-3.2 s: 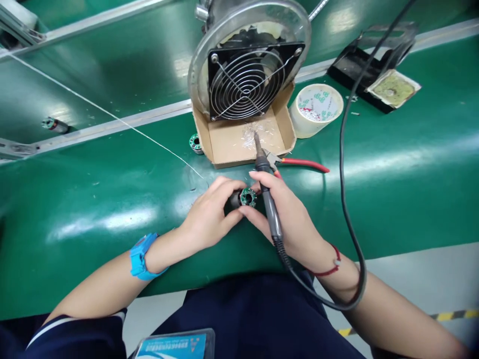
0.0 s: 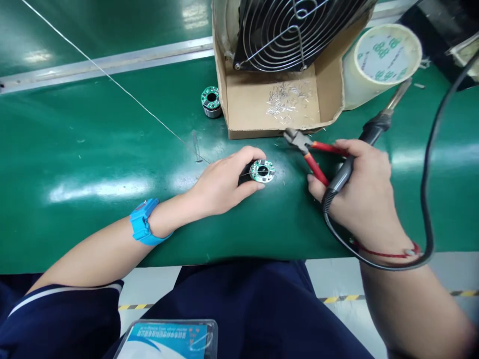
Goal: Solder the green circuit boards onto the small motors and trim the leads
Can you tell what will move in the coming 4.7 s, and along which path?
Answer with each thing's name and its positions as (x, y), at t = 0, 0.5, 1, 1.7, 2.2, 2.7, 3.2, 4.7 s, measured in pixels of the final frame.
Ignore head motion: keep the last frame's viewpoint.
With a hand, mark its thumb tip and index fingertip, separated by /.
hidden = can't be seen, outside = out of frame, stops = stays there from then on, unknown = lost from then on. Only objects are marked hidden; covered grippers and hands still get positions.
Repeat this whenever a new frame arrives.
black soldering iron: (358, 152) (353, 179) (369, 145) (398, 146) (399, 159) (389, 193) (352, 185) (369, 198)
red-handled side cutters: (314, 155) (305, 191) (320, 148) (315, 144) stops
thin silver solder wire: (127, 94) (133, 105) (123, 96) (13, 21) (55, 27) (83, 92) (110, 117) (129, 73)
small motor with green circuit board: (260, 172) (264, 177) (274, 170) (123, 15) outside stops
small motor with green circuit board: (212, 101) (212, 101) (212, 101) (212, 101) (210, 106) (260, 178) (277, 202) (260, 172)
left hand: (256, 185)/(264, 164) (262, 192)/(260, 170) (266, 187)/(270, 156) (145, 38)/(133, 18) (212, 122)/(213, 99) (263, 199)/(268, 165) (281, 222)/(293, 190) (235, 171)/(245, 175)
right hand: (303, 182)/(331, 145) (312, 203)/(315, 179) (310, 170)/(336, 144) (369, 142)/(400, 101) (354, 150)/(395, 117) (314, 189)/(340, 144) (286, 183)/(285, 141) (326, 189)/(329, 160)

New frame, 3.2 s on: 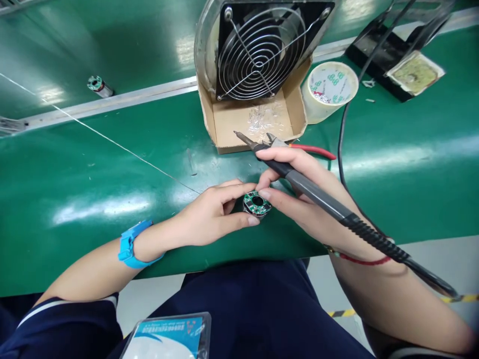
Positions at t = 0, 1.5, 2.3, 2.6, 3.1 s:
black soldering iron: (307, 186) (323, 195) (318, 208) (330, 186) (351, 149)
thin silver solder wire: (123, 149) (137, 114) (132, 130) stops
small motor with green circuit board: (256, 204) (245, 181) stops
left hand: (263, 221)/(272, 194) (225, 182)/(233, 184) (235, 191)/(248, 170) (237, 189)/(250, 173) (242, 194)/(248, 164)
right hand: (262, 189)/(256, 156) (294, 191)/(291, 168) (304, 205)/(299, 190) unknown

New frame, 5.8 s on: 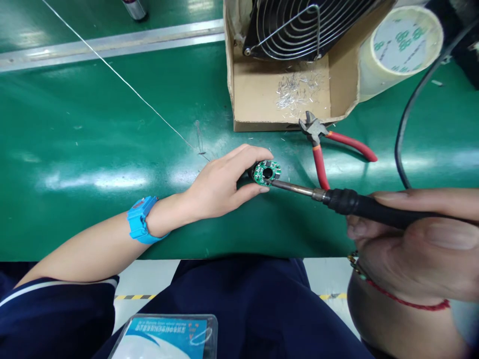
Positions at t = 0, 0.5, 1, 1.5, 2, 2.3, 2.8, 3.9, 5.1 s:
black soldering iron: hidden (398, 145) (397, 144) (392, 141) (417, 152) (429, 184) (380, 188) (342, 194) (290, 156)
thin silver solder wire: (135, 91) outside outside outside outside (58, 20) (86, 55) (121, 99) outside
small motor with green circuit board: (266, 173) outside hidden hidden hidden hidden hidden hidden hidden
small motor with green circuit board: (135, 8) (135, 8) (135, 8) (133, 44) (186, 137) (225, 154) (308, 216) (290, 205) (270, 160)
left hand: (260, 185)/(271, 161) (197, 45)/(178, 16) outside (154, 66)/(152, 56) (180, 149)/(197, 129) (223, 169)/(226, 149) (290, 234)/(295, 211) (281, 226)/(288, 192) (209, 111)/(216, 72)

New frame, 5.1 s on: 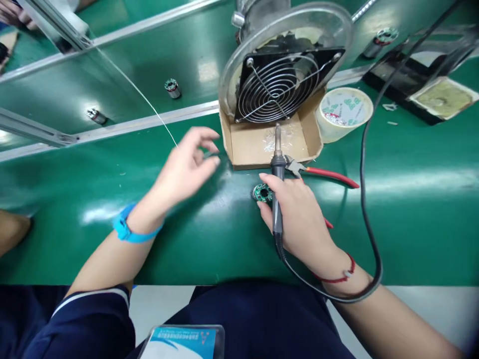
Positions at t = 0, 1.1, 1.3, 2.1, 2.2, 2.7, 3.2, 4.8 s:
black soldering iron: (278, 189) (348, 234) (354, 236) (343, 232) (343, 231) (336, 222) (376, 181) (319, 230)
red-handled side cutters: (308, 177) (308, 177) (308, 177) (308, 177) (308, 177) (308, 177) (308, 177) (298, 224)
thin silver solder wire: (142, 95) (144, 138) (178, 116) (188, 133) (183, 133) (170, 144) (174, 140) (175, 143)
small motor with green circuit board: (262, 193) (260, 193) (260, 193) (260, 194) (260, 194) (259, 193) (259, 193) (258, 211)
left hand: (215, 161)/(219, 138) (216, 177)/(217, 170) (238, 194)/(247, 181) (247, 191)/(257, 185) (247, 192)/(258, 183) (254, 199)/(265, 185) (256, 203)/(268, 177) (263, 216)/(264, 197)
right hand: (261, 201)/(256, 178) (313, 223)/(324, 204) (320, 227)/(322, 215) (307, 222)/(311, 211) (307, 223)/(313, 212) (310, 212)/(313, 205) (336, 177)/(358, 139) (302, 225)/(299, 213)

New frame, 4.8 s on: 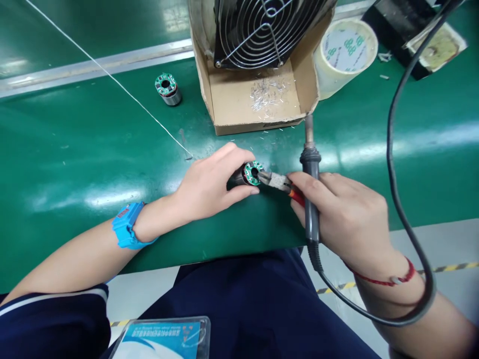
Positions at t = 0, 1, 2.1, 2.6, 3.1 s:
black soldering iron: (311, 194) (363, 133) (407, 160) (340, 169) (311, 173)
red-handled side cutters: (292, 189) (303, 137) stops
thin silver solder wire: (123, 88) outside (28, 42) (84, 70) (82, 84)
small motor with green circuit board: (251, 174) (82, 14) outside stops
small motor with green circuit board: hidden (159, 28) (223, 174) (262, 188) (255, 185)
left hand: (251, 187)/(252, 165) (107, 30)/(87, 15) (229, 187)/(229, 156) (283, 214)/(270, 176) (275, 205)/(263, 175)
right hand: (293, 192)/(289, 179) (341, 120)/(358, 85) (338, 152)/(375, 85) (278, 172)/(278, 121) (270, 172)/(267, 136)

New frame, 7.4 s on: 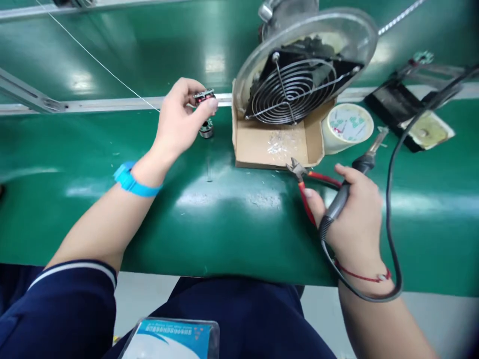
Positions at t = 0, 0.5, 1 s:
black soldering iron: (350, 182) (385, 191) hidden
thin silver solder wire: (112, 77) (91, 71) (124, 99)
small motor with green circuit board: (206, 129) (206, 129) (216, 162)
small motor with green circuit board: (204, 99) (166, 78) (157, 80)
left hand: (216, 103)/(209, 97) (185, 91)/(173, 72) (222, 175)/(222, 154)
right hand: (303, 191)/(328, 167) (372, 175)/(377, 150) unknown

